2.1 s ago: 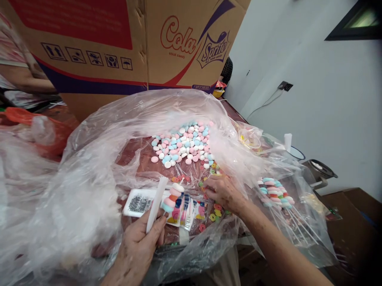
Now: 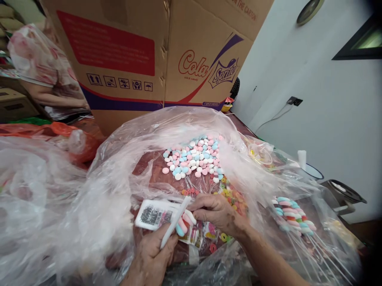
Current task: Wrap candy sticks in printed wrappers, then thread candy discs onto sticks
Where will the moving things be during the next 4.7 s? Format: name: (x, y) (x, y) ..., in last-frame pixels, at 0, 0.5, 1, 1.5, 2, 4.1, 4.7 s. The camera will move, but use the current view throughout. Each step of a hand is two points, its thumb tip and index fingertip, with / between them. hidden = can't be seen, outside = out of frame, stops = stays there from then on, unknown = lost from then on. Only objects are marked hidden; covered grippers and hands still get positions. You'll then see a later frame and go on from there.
bundle of white sticks: (175, 222) (162, 215) (161, 216) (162, 217) (167, 211) (174, 206) (179, 212)
white candy skewer stick: (178, 231) (171, 223) (171, 222) (171, 223) (173, 219) (299, 226) (311, 233)
orange candy ring: (193, 204) (185, 198) (185, 196) (186, 197) (185, 194) hidden hidden
pale pink candy disc pair: hidden hidden (198, 173) (195, 175) (194, 182) hidden hidden
left hand: (179, 234)/(180, 248) (173, 227)/(169, 245) (173, 227)/(169, 245) (173, 228)/(171, 239) (171, 225)/(169, 238) (193, 222)/(188, 227) (194, 228)/(193, 241)

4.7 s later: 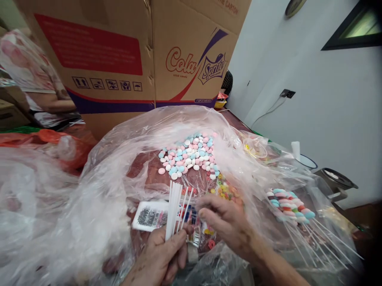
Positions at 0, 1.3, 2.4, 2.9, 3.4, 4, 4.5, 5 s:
bundle of white sticks: (174, 211) (153, 215) (155, 216) (156, 216) (154, 215) (156, 215) (168, 213) (166, 213)
white candy skewer stick: (186, 212) (171, 212) (175, 211) (176, 212) (175, 211) (175, 209) (178, 212) (176, 215)
pink and white candy disc pair: hidden hidden hidden hidden hidden (187, 179) (192, 184) (190, 187)
left hand: (189, 226)/(189, 239) (169, 225)/(172, 231) (172, 227)/(173, 234) (172, 227)/(173, 233) (172, 227)/(172, 231) (173, 225)/(173, 231) (176, 227)/(176, 229) unknown
right hand: (202, 210)/(199, 215) (199, 175)/(192, 172) (193, 181)/(186, 181) (205, 174)/(200, 172) (191, 176)/(189, 176) (190, 181)/(186, 180) (191, 184)/(193, 182) (188, 187)/(186, 183)

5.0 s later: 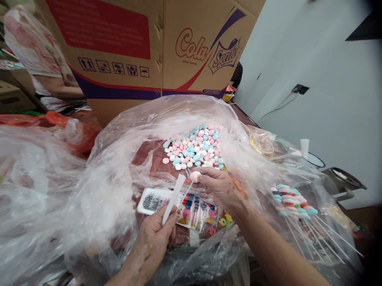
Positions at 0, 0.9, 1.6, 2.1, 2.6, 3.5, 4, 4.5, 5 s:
bundle of white sticks: (171, 200) (167, 200) (159, 200) (159, 200) (170, 205) (189, 212) (186, 207) (174, 204) (169, 204)
white candy skewer stick: (180, 202) (177, 207) (172, 205) (173, 207) (181, 210) (195, 216) (190, 215) (183, 209) (178, 208)
pink and white candy disc pair: (195, 176) (177, 204) (173, 203) (175, 204) (182, 208) (196, 216) (191, 211) (183, 207) (179, 207)
green candy ring: hidden hidden hidden hidden hidden (213, 188) (202, 194) (188, 198) (184, 198)
right hand: (194, 176)/(191, 173) (182, 206)/(171, 199) (221, 182)/(219, 188) (224, 189)/(223, 194) (224, 193)/(222, 197) (213, 191)/(216, 187) (205, 199)/(203, 197) (212, 175)/(207, 175) (206, 173)/(202, 171)

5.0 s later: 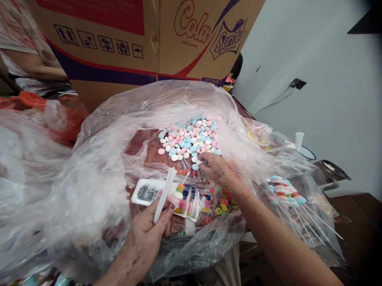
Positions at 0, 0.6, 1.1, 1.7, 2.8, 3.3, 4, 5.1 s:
bundle of white sticks: (165, 195) (165, 195) (167, 195) (166, 195) (174, 193) (171, 196) (162, 187) (166, 191)
blue and white candy disc pair: hidden (197, 166) (198, 165) (198, 166) (193, 173) (186, 181) (183, 178) (186, 182)
left hand: (171, 208)/(173, 206) (172, 208)/(174, 208) (174, 208)/(175, 210) (173, 208)/(175, 210) (175, 206)/(180, 205) (176, 208)/(176, 213) (177, 201)/(174, 197) (176, 205)/(176, 202)
right hand: (202, 165)/(198, 163) (200, 170)/(195, 167) (204, 163)/(201, 160) (202, 169)/(196, 169) (193, 176)/(190, 170) (190, 183)/(181, 174) (218, 175)/(213, 176) (221, 174)/(217, 174)

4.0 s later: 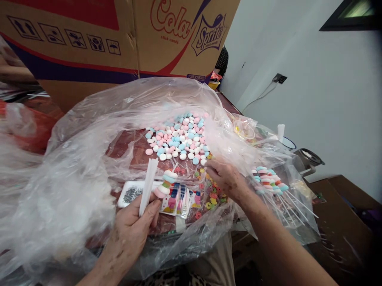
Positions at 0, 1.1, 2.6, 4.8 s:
bundle of white sticks: (148, 188) (153, 192) (166, 200) hidden
white candy skewer stick: (159, 193) (163, 198) (170, 207) hidden
pink and white candy disc pair: (161, 191) (165, 195) (172, 205) hidden
green candy ring: (166, 184) (170, 188) (177, 201) hidden
blue and white candy disc pair: (169, 176) (174, 180) (181, 196) hidden
left hand: (164, 200)/(162, 197) (163, 204)/(165, 201) (168, 210)/(173, 213) unknown
right hand: (205, 170)/(201, 172) (209, 169)/(206, 170) (184, 193)/(179, 192) (191, 162)/(186, 159)

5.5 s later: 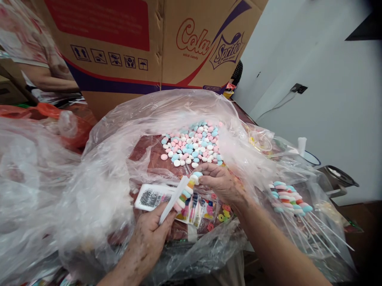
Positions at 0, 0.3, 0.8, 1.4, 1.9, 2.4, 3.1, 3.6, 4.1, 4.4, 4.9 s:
bundle of white sticks: (174, 199) (173, 201) (164, 197) (172, 200) (166, 192) (177, 195) (170, 201) (163, 191) (163, 190) (163, 191) (162, 194)
white candy skewer stick: (178, 207) (177, 208) (171, 204) (185, 203) (305, 211) (291, 211) stops
white candy skewer stick: hidden hidden hidden hidden hidden hidden (188, 200) (181, 190) (182, 189) (181, 191) (182, 193)
pink and white candy disc pair: (179, 205) (179, 206) (174, 203) (190, 201) hidden hidden hidden hidden hidden hidden hidden
green candy ring: (184, 198) (183, 199) (179, 197) (193, 194) hidden hidden hidden hidden hidden hidden hidden
blue and white candy disc pair: (188, 191) (186, 192) (183, 192) (195, 187) hidden hidden hidden hidden hidden hidden hidden
yellow candy ring: (191, 184) (189, 186) (186, 188) (198, 182) hidden hidden hidden hidden hidden hidden hidden
blue and white candy disc pair: (196, 177) (192, 179) (190, 184) (202, 176) hidden hidden hidden hidden hidden hidden hidden
pink candy disc: hidden hidden hidden hidden hidden (222, 168) (222, 168) (222, 168) (206, 167) (203, 172) (203, 172)
left hand: (175, 211)/(179, 212) (176, 213)/(180, 212) (175, 210)/(173, 206) (187, 212)/(183, 207) (186, 210)/(179, 217) (195, 211)/(195, 217) (189, 214)/(192, 240) (179, 203)/(179, 228) (179, 202)/(178, 222) (179, 203)/(179, 219) (180, 206)/(180, 213)
right hand: (197, 180)/(196, 173) (193, 182)/(187, 174) (193, 187)/(181, 182) (201, 187)/(202, 168) (305, 186)/(295, 176) (241, 192)/(234, 194) (183, 205)/(190, 213) (218, 170)/(215, 171) (208, 170)/(205, 171) (209, 168)/(205, 164) (208, 174)/(202, 173)

